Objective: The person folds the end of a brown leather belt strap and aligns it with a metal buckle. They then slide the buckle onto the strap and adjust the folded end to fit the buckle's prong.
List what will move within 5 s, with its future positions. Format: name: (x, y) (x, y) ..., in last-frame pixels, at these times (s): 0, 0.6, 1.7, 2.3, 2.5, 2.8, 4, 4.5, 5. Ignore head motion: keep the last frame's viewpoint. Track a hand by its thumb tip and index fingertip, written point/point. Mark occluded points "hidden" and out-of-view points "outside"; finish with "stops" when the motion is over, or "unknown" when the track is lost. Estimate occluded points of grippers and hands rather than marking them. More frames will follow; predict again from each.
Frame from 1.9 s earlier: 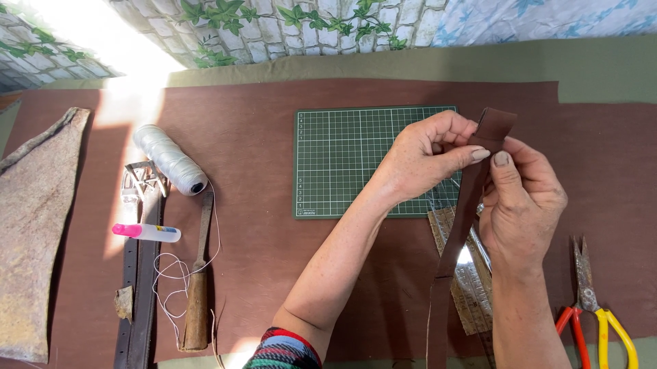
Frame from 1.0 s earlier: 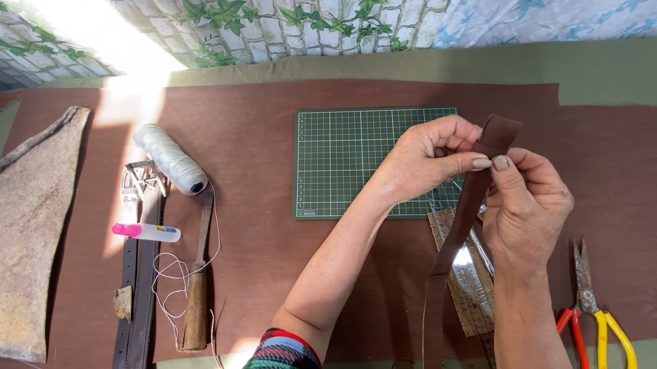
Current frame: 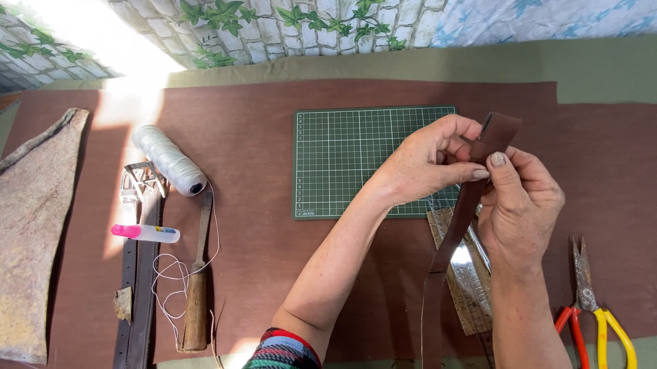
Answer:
brown leather strap: (450, 244) (448, 243) (451, 246) (450, 245) (451, 245) (451, 245) (448, 242) (440, 240) (419, 241)
left hand: (483, 173)/(486, 139) (481, 173)/(484, 148) (480, 145)/(478, 150) (476, 137)/(482, 127) (479, 136)/(486, 131) (482, 141)/(485, 140) (491, 146)/(495, 132) (484, 135)/(483, 138) (458, 134)/(454, 137)
right hand: (494, 155)/(497, 149) (493, 155)/(495, 150) (488, 156)/(491, 144) (487, 158)/(488, 143) (489, 156)/(490, 145) (488, 157)/(491, 145) (495, 153)/(494, 142) (475, 160)/(479, 147) (453, 150)/(447, 150)

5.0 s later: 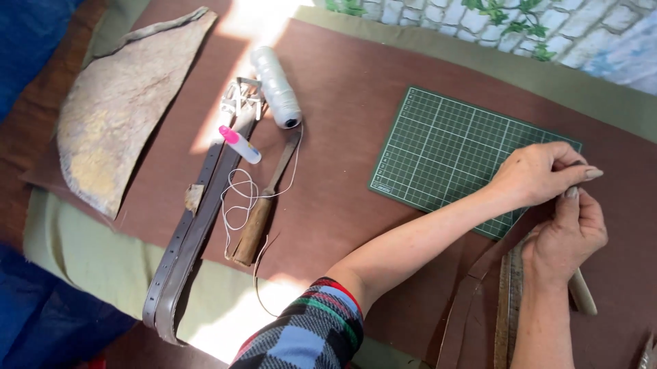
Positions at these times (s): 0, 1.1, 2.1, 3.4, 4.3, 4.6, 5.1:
brown leather strap: (487, 261) (482, 277) (485, 274) (457, 293) (435, 297) (435, 293) (439, 298)
left hand: (596, 172)/(580, 174) (487, 220)/(490, 218) (495, 223)/(502, 223) (476, 204)/(482, 197) (463, 190)/(465, 185) (464, 187)/(467, 183) (467, 195)/(469, 186)
right hand: (572, 187)/(563, 184) (546, 183)/(543, 184) (544, 178)/(542, 181) (531, 180)/(527, 179) (475, 197)/(474, 190) (466, 198)/(470, 188) (474, 203)/(478, 191)

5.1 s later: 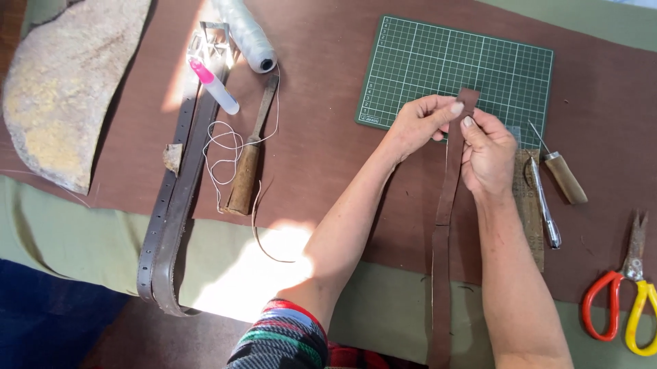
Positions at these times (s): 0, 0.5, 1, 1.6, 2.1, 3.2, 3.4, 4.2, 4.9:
brown leather strap: (443, 217) (442, 218) (441, 216) (440, 212) (439, 211) (441, 215) (442, 216) (457, 214) (461, 211)
left hand: (460, 106)/(460, 101) (459, 115)/(458, 104) (462, 117)/(459, 101) (456, 107)/(454, 92) (457, 108)/(454, 92) (461, 116)/(457, 97) (466, 119)/(462, 98) (481, 151)/(483, 145) (470, 192)/(485, 186)
right hand: (466, 117)/(468, 105) (464, 119)/(468, 109) (466, 117)/(468, 109) (466, 114)/(462, 113) (467, 113)/(461, 113) (470, 112)/(469, 107) (470, 112)/(468, 109) (509, 106)/(509, 118) (517, 101)/(509, 102)

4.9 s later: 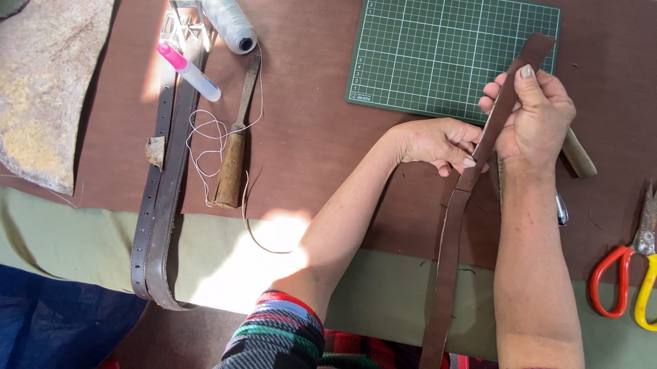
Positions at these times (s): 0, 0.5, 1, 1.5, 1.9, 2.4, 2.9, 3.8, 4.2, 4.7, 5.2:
brown leather strap: (462, 192) (460, 193) (460, 198) (456, 198) (457, 196) (457, 197) (457, 204) (449, 202) stops
dark perforated belt with plastic-wrapped buckle: (150, 189) (150, 189) (150, 189) (150, 189) (150, 189) (150, 205) (134, 216) (381, 231) stops
left hand: (472, 171)/(488, 163) (470, 169)/(466, 165) (479, 166)/(469, 163) (429, 133)/(413, 138) (181, 115)/(184, 119) (174, 56)/(157, 54) (123, 55)/(135, 34) (444, 107)/(441, 84) (445, 108)/(439, 83) stops
right hand: (522, 66)/(512, 69) (511, 68)/(504, 71) (502, 74)/(497, 75) (478, 80)/(478, 83) (477, 79)/(476, 82) (477, 81)/(475, 83) (475, 86)/(474, 87) (475, 82)/(475, 82) (474, 79)/(473, 80) (471, 83)/(471, 83) (464, 83)/(464, 82)

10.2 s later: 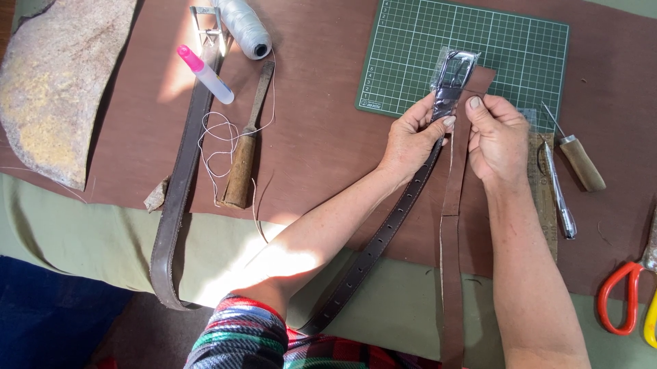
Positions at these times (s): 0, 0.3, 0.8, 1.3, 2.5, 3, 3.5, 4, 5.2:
dark perforated belt with plastic-wrapped buckle: (383, 236) (383, 236) (384, 236) (384, 236) (384, 235) (385, 235) (384, 235) (384, 235) (132, 211)
left hand: (454, 116)/(444, 87) (454, 116)/(444, 87) (453, 116)/(444, 88) (449, 113)/(444, 89) (446, 110)/(443, 89) (446, 110)/(444, 91) (447, 110)/(445, 91) (448, 110)/(445, 92) (89, 28)/(104, 42)
right hand: (469, 95)/(471, 95) (470, 96)/(471, 94) (469, 95)/(469, 95) (469, 98)/(467, 96) (457, 95)/(459, 98) (460, 94)/(464, 97) (459, 95)/(463, 98) (458, 96)/(460, 99) (459, 107)/(465, 101)

